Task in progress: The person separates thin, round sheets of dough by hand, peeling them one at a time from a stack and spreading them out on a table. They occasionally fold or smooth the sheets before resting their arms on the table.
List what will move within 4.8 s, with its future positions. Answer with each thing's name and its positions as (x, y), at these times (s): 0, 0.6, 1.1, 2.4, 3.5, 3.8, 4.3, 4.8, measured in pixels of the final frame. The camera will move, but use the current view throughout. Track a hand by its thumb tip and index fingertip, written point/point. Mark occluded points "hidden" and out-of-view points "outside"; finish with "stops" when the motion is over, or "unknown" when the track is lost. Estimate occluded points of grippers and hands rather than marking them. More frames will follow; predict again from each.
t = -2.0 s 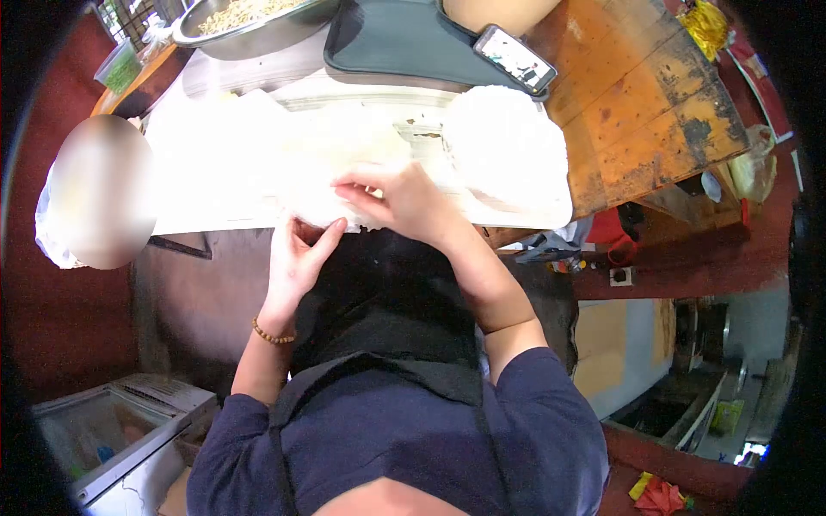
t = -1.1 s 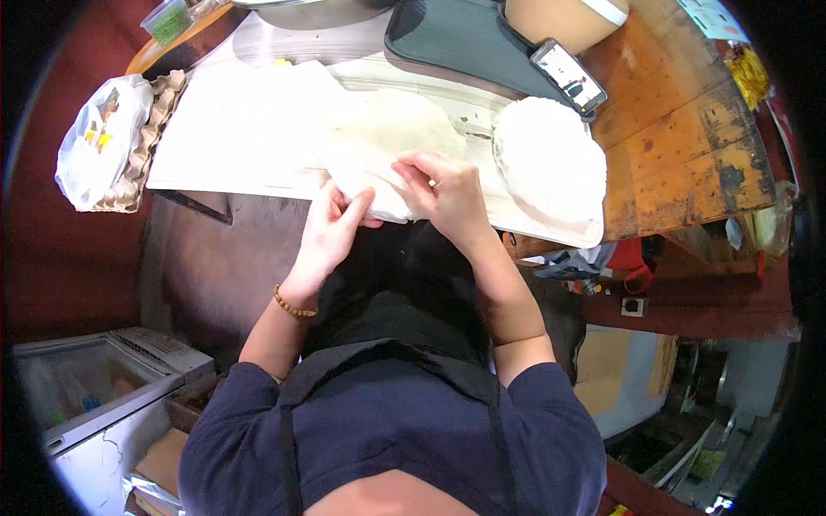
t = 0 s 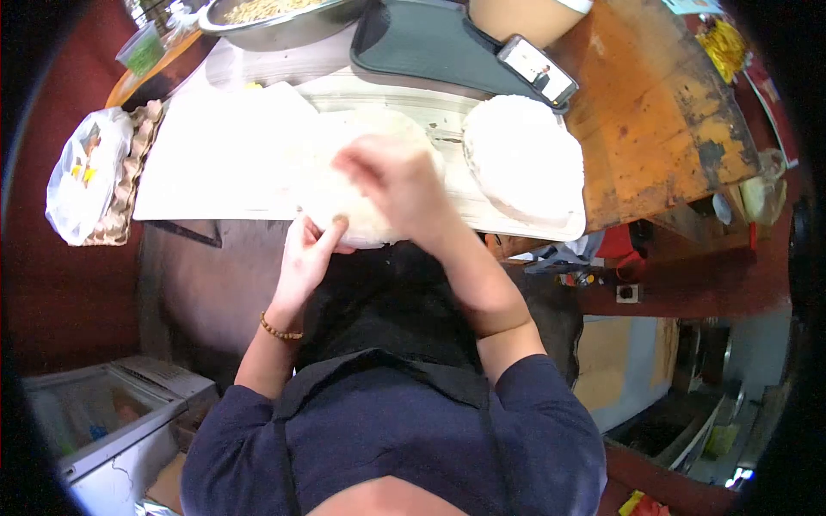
stack of round dough sheets: (368, 178) (345, 174) (345, 174) (364, 191) (370, 193) (353, 202) (323, 212) (298, 209)
thin round dough sheet: (372, 148) (340, 168) (353, 161) (367, 144) (411, 133) (424, 129) (441, 137) (471, 138)
thin round dough sheet: hidden hidden hidden hidden (374, 210) (355, 209) (322, 208) (298, 207)
left hand: (343, 213)/(345, 211) (234, 196)/(256, 181) (85, 131)/(69, 140) (332, 194)/(325, 170) (321, 199)/(317, 185) (301, 208)/(301, 194) (259, 216)/(266, 201) (232, 211)/(241, 198)
right hand: (342, 162)/(342, 155) (277, 227)/(255, 203) (344, 209)/(340, 196) (386, 125)/(396, 135) (471, 91)/(473, 102) (488, 87)/(489, 99) (495, 87)/(494, 102) (521, 83)/(518, 98)

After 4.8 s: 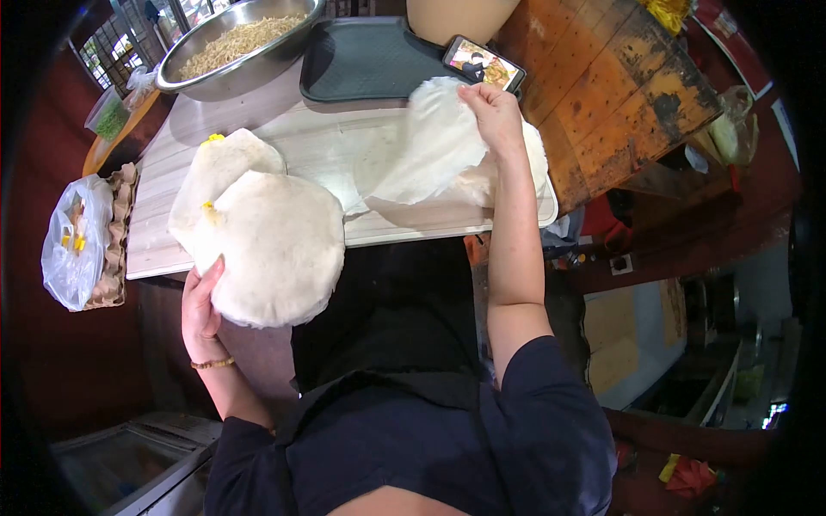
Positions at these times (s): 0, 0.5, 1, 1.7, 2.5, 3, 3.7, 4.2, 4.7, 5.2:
stack of round dough sheets: (274, 248) (282, 232) (322, 205) (332, 199) (331, 197) (338, 192) (352, 185) (352, 192) (331, 189) (330, 203)
thin round dough sheet: (426, 148) (448, 145) (479, 148) stops
thin round dough sheet: (275, 245) (283, 230) (323, 203) (332, 196) (331, 194) (337, 188) (353, 180) (352, 187) (331, 178) (329, 175)
left hand: (215, 259)/(222, 245) (228, 240)/(231, 227) (276, 219)/(278, 215) (292, 230)/(289, 211) (322, 239)/(308, 205) (332, 235)/(312, 189) (344, 233)/(317, 186) (329, 222)/(321, 202) (325, 218)/(309, 189) (324, 225)/(307, 204)
right hand: (462, 84)/(463, 99) (459, 76)/(456, 85) (524, 128)/(527, 132) (515, 138)/(522, 141) (337, 236)/(342, 220) (348, 224)/(348, 213) (351, 227)/(353, 216) (350, 221)/(356, 215) (343, 212)/(349, 209) (353, 188)/(357, 183)

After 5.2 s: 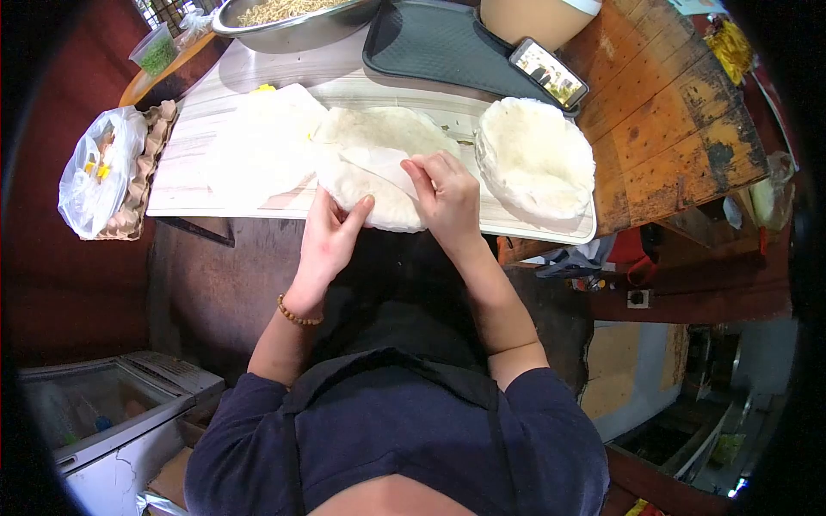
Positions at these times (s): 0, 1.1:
right hand: (408, 163)/(413, 160) (393, 148)/(412, 158)

